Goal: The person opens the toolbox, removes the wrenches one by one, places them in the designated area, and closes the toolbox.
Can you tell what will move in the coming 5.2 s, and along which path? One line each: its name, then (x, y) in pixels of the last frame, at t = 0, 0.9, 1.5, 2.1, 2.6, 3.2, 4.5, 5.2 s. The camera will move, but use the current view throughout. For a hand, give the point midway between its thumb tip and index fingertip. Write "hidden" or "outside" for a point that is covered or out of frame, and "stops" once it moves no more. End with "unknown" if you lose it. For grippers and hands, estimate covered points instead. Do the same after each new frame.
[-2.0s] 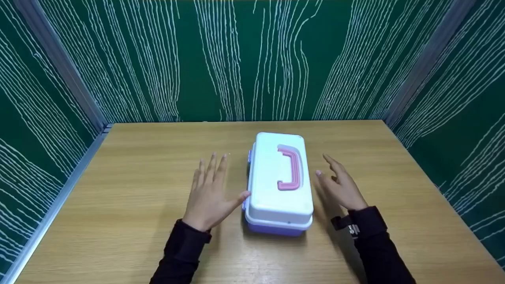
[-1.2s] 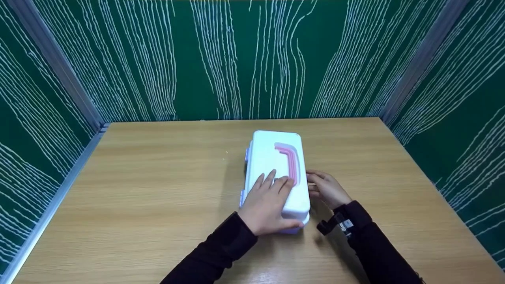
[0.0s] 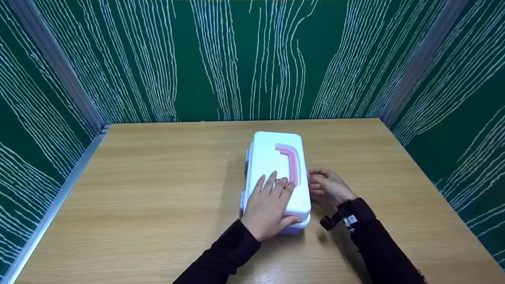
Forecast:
white and purple toolbox: (276, 181) (277, 181) (276, 181) (277, 181) (277, 181) (273, 178) (254, 177) (248, 179)
left hand: (307, 199) (307, 200) (307, 199) (320, 209) (316, 210) (310, 196) (217, 168) (190, 178)

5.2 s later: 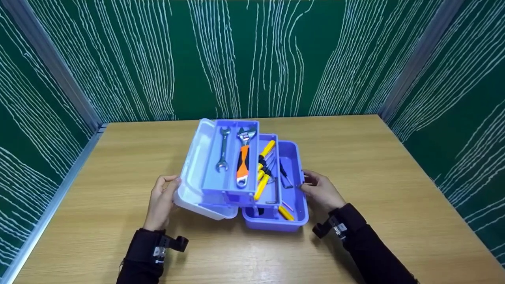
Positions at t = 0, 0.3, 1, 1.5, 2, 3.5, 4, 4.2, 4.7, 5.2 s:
silver open-ended wrench: (223, 149) (223, 149) (223, 149) (223, 149) (223, 149) hidden (199, 151) (203, 147) (243, 159) (271, 171)
left hand: (189, 177) (189, 182) (195, 197) (195, 195) (201, 145) (219, 154) (215, 147) (221, 146) (256, 153) (282, 169)
right hand: (309, 177) (308, 177) (308, 177) (309, 177) (308, 176) (308, 176) (311, 173) (314, 171) (306, 159) (282, 172)

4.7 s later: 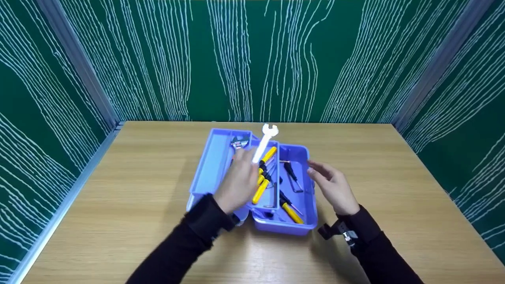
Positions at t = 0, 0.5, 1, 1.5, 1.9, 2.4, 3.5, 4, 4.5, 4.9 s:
silver open-ended wrench: (258, 155) (284, 169) (299, 171) (356, 154) (362, 165) (354, 178) (341, 184) stops
left hand: (268, 155) (292, 172) (287, 175) (207, 153) (209, 164) (211, 168) (211, 167) (211, 167) (211, 167) (214, 161)
right hand: (316, 164) (292, 176) (309, 172) (362, 153) (368, 159) (358, 174) (353, 189) (352, 184) (325, 171) (319, 177)

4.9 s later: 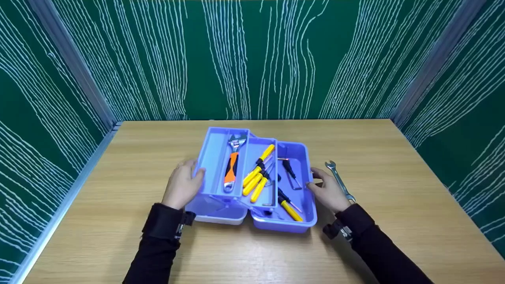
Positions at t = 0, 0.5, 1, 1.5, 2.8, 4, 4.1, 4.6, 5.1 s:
orange-handled adjustable wrench: (233, 163) (233, 163) (233, 162) (233, 160) (258, 157) (339, 155) (351, 153) (375, 164) (375, 175)
left hand: (212, 160) (248, 149) (246, 167) (247, 167) (268, 155) (227, 162) (217, 161) (209, 169) (209, 171)
right hand: (318, 174) (319, 175) (319, 175) (319, 175) (290, 156) (345, 151) (355, 150) (380, 158) (380, 167)

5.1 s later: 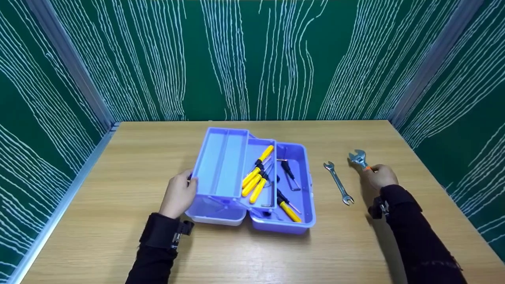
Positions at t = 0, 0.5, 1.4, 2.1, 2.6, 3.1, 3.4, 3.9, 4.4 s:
left hand: (208, 172) (207, 171) (207, 171) (207, 171) (199, 170) (205, 191) (205, 193) (204, 189) (207, 179)
right hand: (378, 168) (378, 177) (367, 166) (317, 171) (316, 175) stops

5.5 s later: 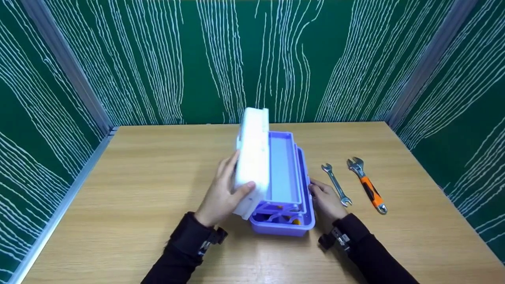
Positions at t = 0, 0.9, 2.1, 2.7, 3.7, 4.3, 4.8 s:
white and purple toolbox: (272, 175) (280, 180) (282, 184) (282, 184) (282, 184) (282, 184) hidden
left hand: (256, 163) (317, 188) (325, 198) stops
right hand: (318, 179) (316, 178) (316, 185) (330, 179) (321, 171) (319, 176) unknown

